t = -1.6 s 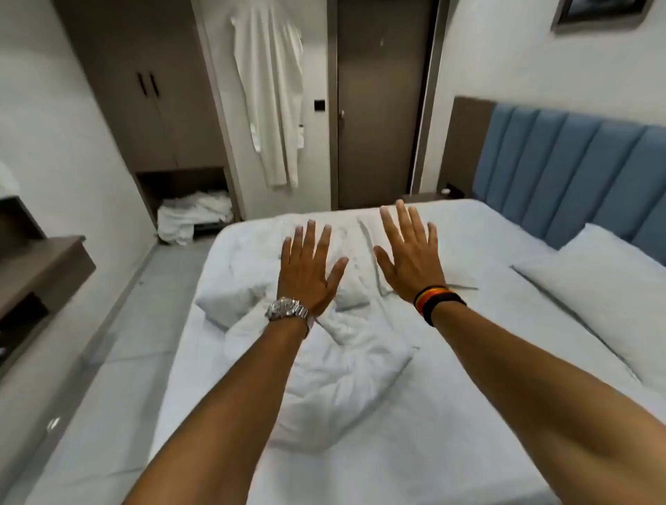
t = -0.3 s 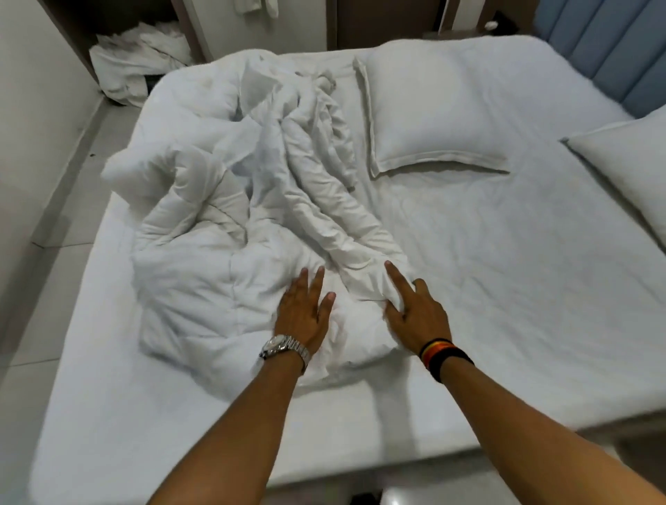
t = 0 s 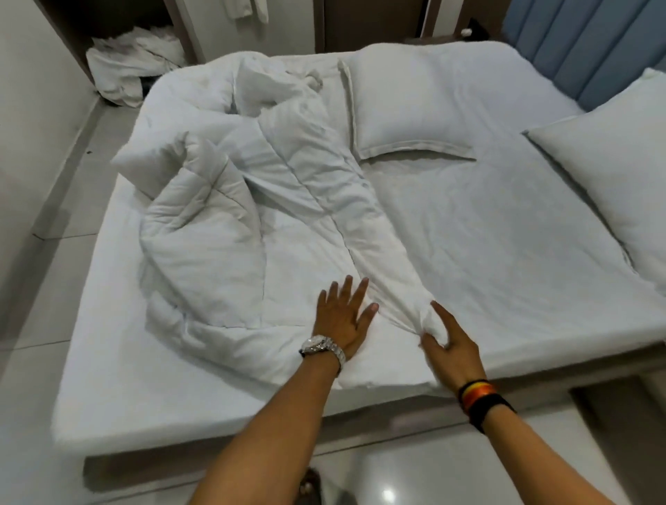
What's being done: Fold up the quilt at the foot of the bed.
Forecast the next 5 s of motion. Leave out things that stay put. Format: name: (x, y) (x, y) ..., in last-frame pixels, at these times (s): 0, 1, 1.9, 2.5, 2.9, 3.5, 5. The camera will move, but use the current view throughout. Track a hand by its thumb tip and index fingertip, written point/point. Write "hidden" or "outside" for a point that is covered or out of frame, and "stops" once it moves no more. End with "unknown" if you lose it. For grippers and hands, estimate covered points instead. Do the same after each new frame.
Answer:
white quilt: (276, 224) (278, 261) (246, 262) (238, 253) (220, 244) (226, 201) (201, 84)
left hand: (373, 305)/(364, 280) (186, 321)/(153, 301) (95, 345)/(63, 351) (89, 317)/(63, 319) (95, 240)/(75, 238) (127, 191)/(119, 188) (171, 27)/(184, 52)
right hand: (427, 338)/(433, 304) (215, 330)/(226, 292) (175, 358)/(189, 321) (138, 351)/(162, 322) (132, 277)/(160, 255) (134, 216)/(164, 209) (180, 33)/(202, 34)

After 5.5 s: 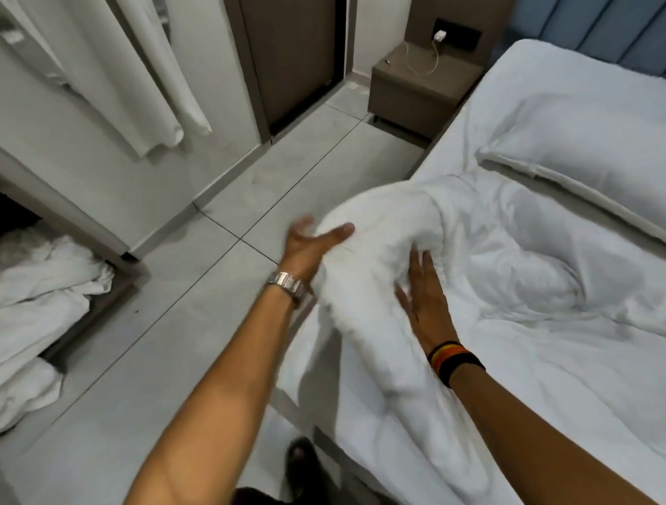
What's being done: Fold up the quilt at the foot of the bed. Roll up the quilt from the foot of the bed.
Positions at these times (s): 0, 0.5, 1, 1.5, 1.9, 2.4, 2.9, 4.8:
white quilt: (510, 344) (437, 300) (443, 278) (478, 235) (500, 268) (471, 283) (469, 300) hidden
left hand: (352, 226)/(322, 215) (290, 261)/(265, 255) (397, 171)/(383, 153) (447, 170)/(467, 154) (399, 161)/(402, 145) (385, 268)/(420, 267) (344, 273)/(381, 278) unknown
right hand: (396, 282)/(417, 247) (336, 284)/(364, 267) (387, 206)/(418, 201) (417, 200)/(445, 208) (383, 200)/(406, 216) (333, 321)/(316, 371) (296, 331)/(274, 369) unknown

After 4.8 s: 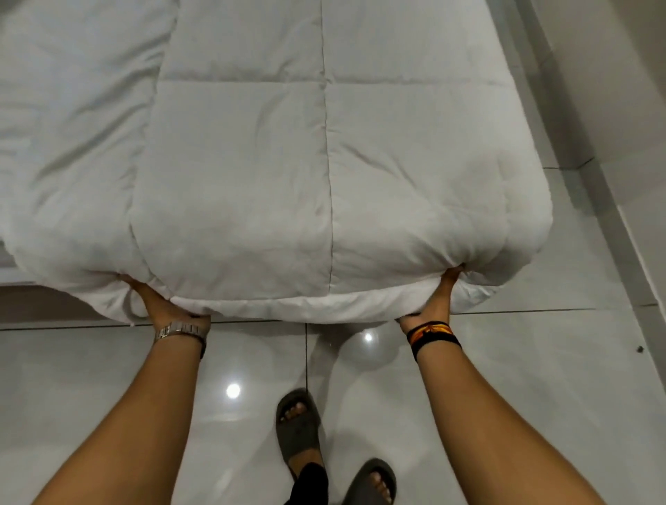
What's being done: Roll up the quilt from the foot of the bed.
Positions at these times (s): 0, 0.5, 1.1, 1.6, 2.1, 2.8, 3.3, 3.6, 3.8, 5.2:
white quilt: hidden (305, 97) outside outside outside outside outside outside outside outside

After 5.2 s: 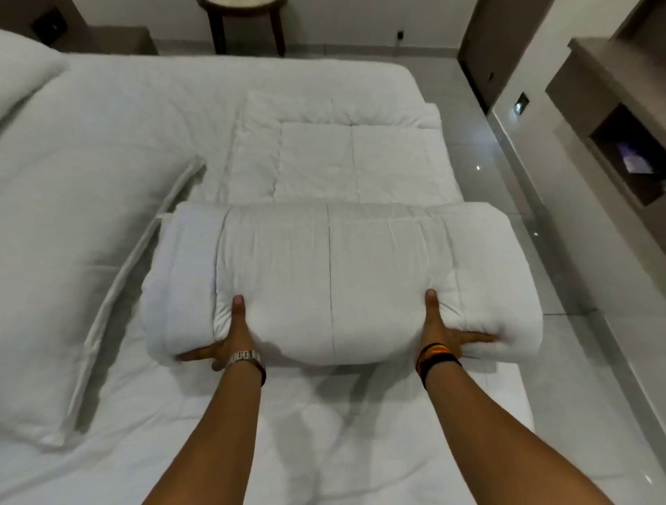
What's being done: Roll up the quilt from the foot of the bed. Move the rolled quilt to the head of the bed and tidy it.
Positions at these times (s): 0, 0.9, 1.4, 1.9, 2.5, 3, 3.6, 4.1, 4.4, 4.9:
white quilt: (343, 255) (378, 441) outside (355, 257) (355, 292) (386, 424) (366, 360) (348, 365) (352, 365) (261, 396)
left hand: (238, 293)/(182, 356) outside outside (250, 287)/(222, 334) (253, 322)/(213, 381) (329, 456)/(261, 445) (324, 390)/(274, 380) (351, 418)/(297, 472) (346, 420)/(292, 475) outside
right hand: (432, 287)/(493, 339) (479, 496)/outside (618, 437)/outside (439, 289)/(477, 328) (439, 313)/(477, 357) (433, 446)/(488, 395) (380, 359)/(386, 310) (357, 287)/(348, 253) (359, 291)/(355, 281) (279, 298)/(284, 280)

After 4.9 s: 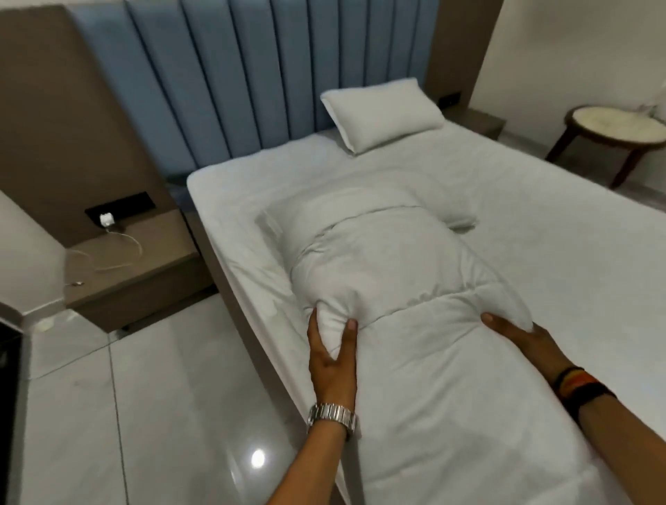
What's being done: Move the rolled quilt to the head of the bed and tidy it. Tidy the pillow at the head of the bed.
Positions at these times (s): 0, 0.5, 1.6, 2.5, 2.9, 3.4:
white quilt: (437, 349) (278, 158) (254, 129) stops
white pillow: (364, 191) (364, 191) (364, 191) (339, 211) (342, 203) (264, 106)
left hand: (357, 321)/(318, 302) (234, 102)/(227, 94) (241, 141)/(246, 129) (311, 173)/(317, 174) (329, 142)/(334, 153) (243, 47)/(245, 51)
right hand: (487, 319)/(489, 319) (325, 148)/(369, 176) (263, 120)/(280, 113) (339, 192)/(365, 214) (355, 185)/(378, 199) (257, 85)/(295, 106)

